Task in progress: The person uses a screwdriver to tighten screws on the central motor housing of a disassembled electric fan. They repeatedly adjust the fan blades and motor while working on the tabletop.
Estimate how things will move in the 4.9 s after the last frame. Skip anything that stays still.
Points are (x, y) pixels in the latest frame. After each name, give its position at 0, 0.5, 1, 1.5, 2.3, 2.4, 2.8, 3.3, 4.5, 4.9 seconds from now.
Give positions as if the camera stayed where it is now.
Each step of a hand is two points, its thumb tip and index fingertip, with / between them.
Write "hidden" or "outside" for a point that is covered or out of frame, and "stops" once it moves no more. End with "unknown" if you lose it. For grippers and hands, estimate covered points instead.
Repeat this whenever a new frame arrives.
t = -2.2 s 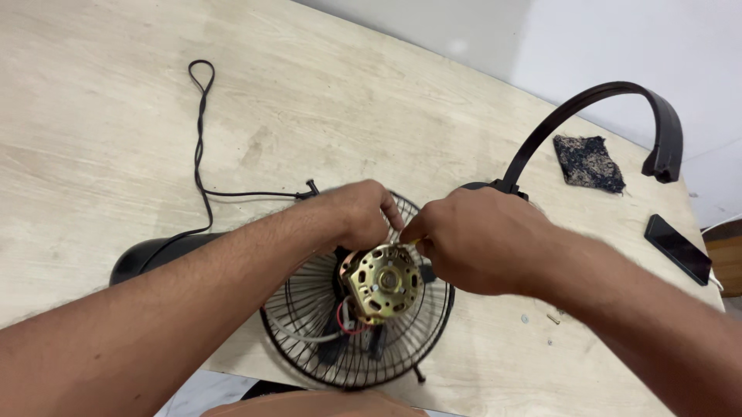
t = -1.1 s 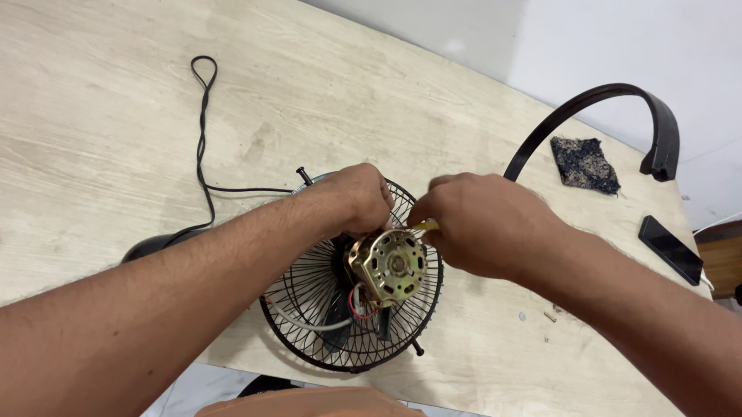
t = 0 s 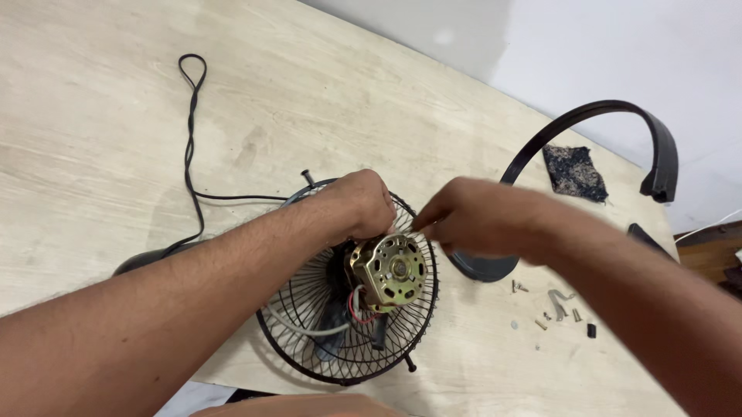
fan motor with blades and wire grille: (357, 278) (364, 282) (373, 280) (367, 276) (401, 289) (410, 292) (409, 289) stops
yellow and red screwdriver: (420, 229) (450, 280) (452, 294) (464, 298) (533, 303) (532, 302) (532, 304) (518, 288) (518, 296) (508, 288)
small metal screw: (514, 286) (514, 286) (514, 286) (514, 286) (514, 286) (514, 286) (514, 286) (512, 290) hidden (491, 293)
left hand: (397, 229)/(390, 227) (411, 244)/(402, 243) (396, 229)/(360, 208) (395, 248)/(348, 231) (367, 249)/(316, 258) (377, 266)/(362, 288) (386, 296)/(409, 325) (430, 328)/(436, 348) (367, 306)/(371, 319) (365, 336)/(334, 319)
right hand: (424, 233)/(419, 232) (442, 273)/(438, 270) (449, 273)/(442, 267) (465, 280)/(457, 269) (511, 299)/(505, 298) (510, 300)/(503, 299) (508, 304)/(504, 305) (497, 295)/(501, 292) (499, 301)/(496, 301) (482, 292)/(478, 284)

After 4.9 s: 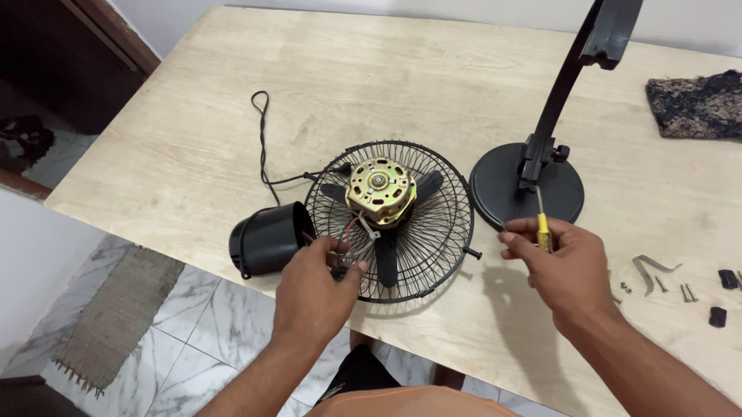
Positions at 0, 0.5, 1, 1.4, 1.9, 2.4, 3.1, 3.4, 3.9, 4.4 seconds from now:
yellow and red screwdriver: (544, 233) (504, 204) (489, 212) (466, 234) (472, 235) (473, 222) (466, 214) (460, 214) (450, 215) (444, 217)
small metal screw: (503, 231) (457, 194) (433, 202) (409, 222) (413, 227) (418, 218) (413, 211) (405, 215) (396, 220) (394, 223)
left hand: (363, 264)/(341, 251) (363, 194)/(336, 193) (362, 188)/(366, 206) (394, 206)/(348, 202) (394, 248)/(388, 260) (392, 238)/(393, 250) (398, 226)/(397, 241) (399, 229)/(395, 237) (402, 232)/(396, 238) (400, 234)/(397, 243)
right hand: (508, 237)/(509, 233) (468, 204)/(466, 199) (456, 214)/(452, 217) (430, 228)/(431, 240) (437, 234)/(439, 241) (440, 222)/(434, 222) (437, 212)/(435, 215) (427, 219)/(428, 223) (417, 221)/(422, 231) (411, 226)/(417, 233)

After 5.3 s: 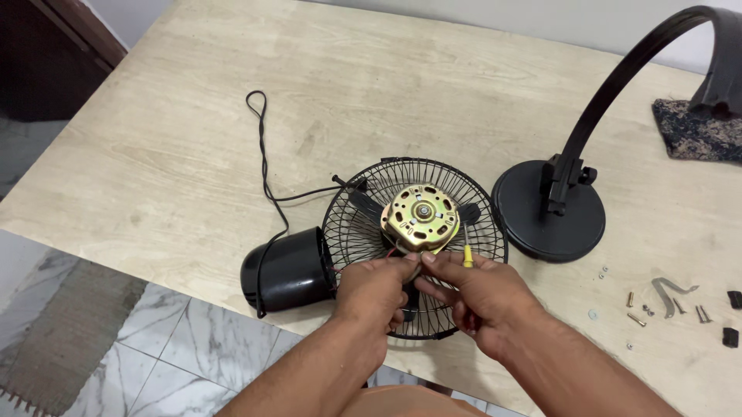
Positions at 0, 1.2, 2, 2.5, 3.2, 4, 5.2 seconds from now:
yellow and red screwdriver: (467, 258) (451, 240) (458, 242) (459, 248) (463, 235) (462, 242) (470, 247)
left hand: (416, 255)/(411, 274) (395, 228)/(395, 244) (396, 245)/(384, 256) (416, 261)/(418, 171) (453, 238)/(418, 169) (417, 242)/(402, 155) (420, 255)/(421, 177)
right hand: (431, 256)/(436, 262) (433, 244)/(419, 245) (432, 249)/(423, 248) (433, 258)/(427, 251) (429, 246)/(428, 236) (429, 250)/(425, 240) (441, 254)/(434, 251)

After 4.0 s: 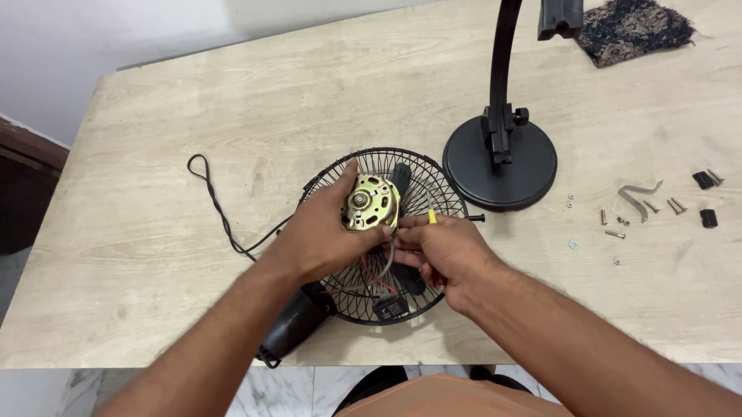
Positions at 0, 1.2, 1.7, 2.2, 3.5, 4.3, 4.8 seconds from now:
yellow and red screwdriver: (432, 218) (443, 220) (438, 213) (439, 215) (605, 252) (456, 210) (430, 208)
left hand: (385, 235)/(347, 158) (395, 245)/(371, 172) (393, 232)/(360, 162) (392, 238)/(359, 174) (396, 237)/(354, 177) stops
right hand: (404, 236)/(399, 228) (418, 236)/(411, 235) (412, 232)/(406, 233) (414, 233)/(409, 231) (610, 266)/(604, 252) (435, 239)/(429, 231) (411, 236)/(412, 231)

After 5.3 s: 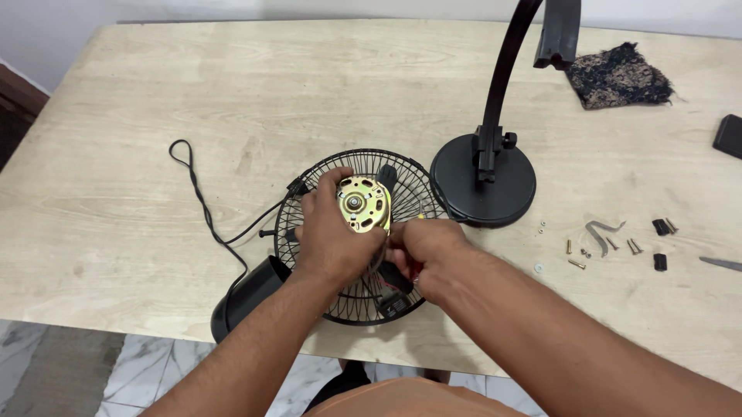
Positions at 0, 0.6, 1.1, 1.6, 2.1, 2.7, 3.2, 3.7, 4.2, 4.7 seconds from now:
yellow and red screwdriver: (421, 219) (421, 263) (415, 216) (415, 211) (417, 219) (416, 228) (402, 228) (389, 227) (388, 231) (382, 232)
left hand: (380, 234)/(344, 171) (370, 228)/(317, 184) (373, 238)/(379, 246) (371, 239)/(377, 246) (372, 230)/(377, 244) (383, 236)/(382, 254) (384, 237)/(387, 256) (392, 247)/(398, 254) (393, 246)/(399, 259) (390, 239)/(395, 251)
right hand: (392, 232)/(387, 234) (398, 226)/(388, 234) (393, 225)/(389, 234) (390, 225)/(393, 231) (394, 230)/(396, 239) (414, 240)/(409, 214) (417, 233)/(409, 223) (411, 213)/(418, 209) (399, 215)/(406, 210) (393, 216)/(383, 218)

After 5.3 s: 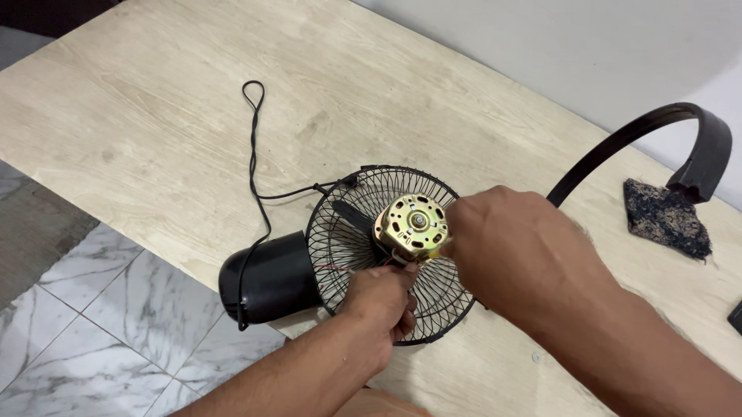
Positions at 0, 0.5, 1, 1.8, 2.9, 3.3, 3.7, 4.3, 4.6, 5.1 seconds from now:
yellow and red screwdriver: (436, 254) (433, 250) (430, 258) (441, 232) (426, 237) (414, 250) (417, 247) (420, 251) (426, 257) (410, 252)
left hand: (419, 265)/(416, 277) (416, 257)/(408, 276) (411, 269)/(410, 287) (397, 259)/(399, 268) (401, 255)/(401, 275) (402, 259)/(403, 283) (401, 252)/(406, 278) (396, 249)/(387, 262) stops
right hand: (463, 249)/(473, 247) (474, 245)/(452, 241) (444, 242)/(465, 230) (439, 234)/(456, 213) (457, 231)/(441, 221) (414, 229)/(462, 248) (420, 243)/(443, 239) (470, 257)/(435, 240) (467, 263)/(433, 251) (446, 260)/(431, 263)

